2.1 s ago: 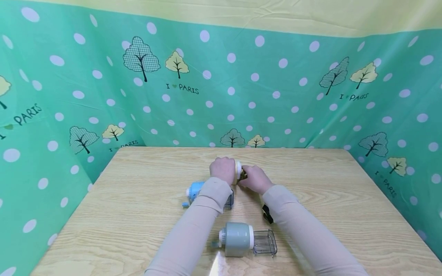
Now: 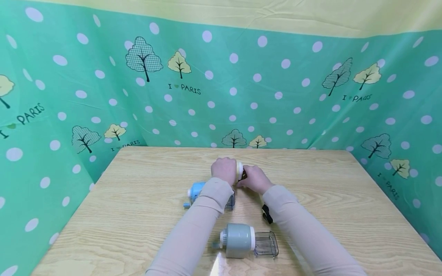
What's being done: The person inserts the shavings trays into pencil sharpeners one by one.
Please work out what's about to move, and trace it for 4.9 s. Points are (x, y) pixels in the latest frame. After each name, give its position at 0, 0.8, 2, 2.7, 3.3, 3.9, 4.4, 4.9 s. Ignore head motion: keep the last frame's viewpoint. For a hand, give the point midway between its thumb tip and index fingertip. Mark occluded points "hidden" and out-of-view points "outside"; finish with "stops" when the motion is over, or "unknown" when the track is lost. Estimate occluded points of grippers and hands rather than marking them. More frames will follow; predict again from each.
transparent yellow shavings tray: (240, 179) hidden hidden hidden (231, 181) stops
left hand: (231, 173) (231, 173) (232, 170) (232, 166) (229, 163) (226, 170) (223, 178) (218, 185)
right hand: (235, 181) (234, 181) (235, 177) (233, 174) (238, 172) (236, 177) (230, 186) (226, 198)

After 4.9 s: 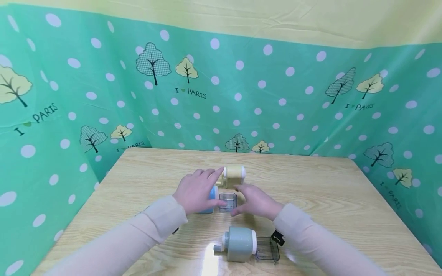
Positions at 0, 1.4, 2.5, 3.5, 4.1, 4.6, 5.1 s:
left hand: (222, 187) (216, 195) (209, 204) stops
right hand: (229, 200) (229, 207) (231, 210) (230, 208) (229, 208) (227, 209) (225, 208)

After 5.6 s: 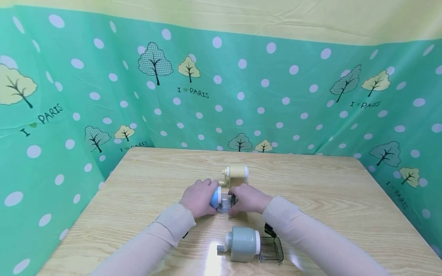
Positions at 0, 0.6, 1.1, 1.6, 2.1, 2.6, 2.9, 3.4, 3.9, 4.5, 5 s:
right hand: (226, 207) (225, 206) (224, 206) (223, 206) (221, 206) (219, 206) (219, 207) (219, 206) stops

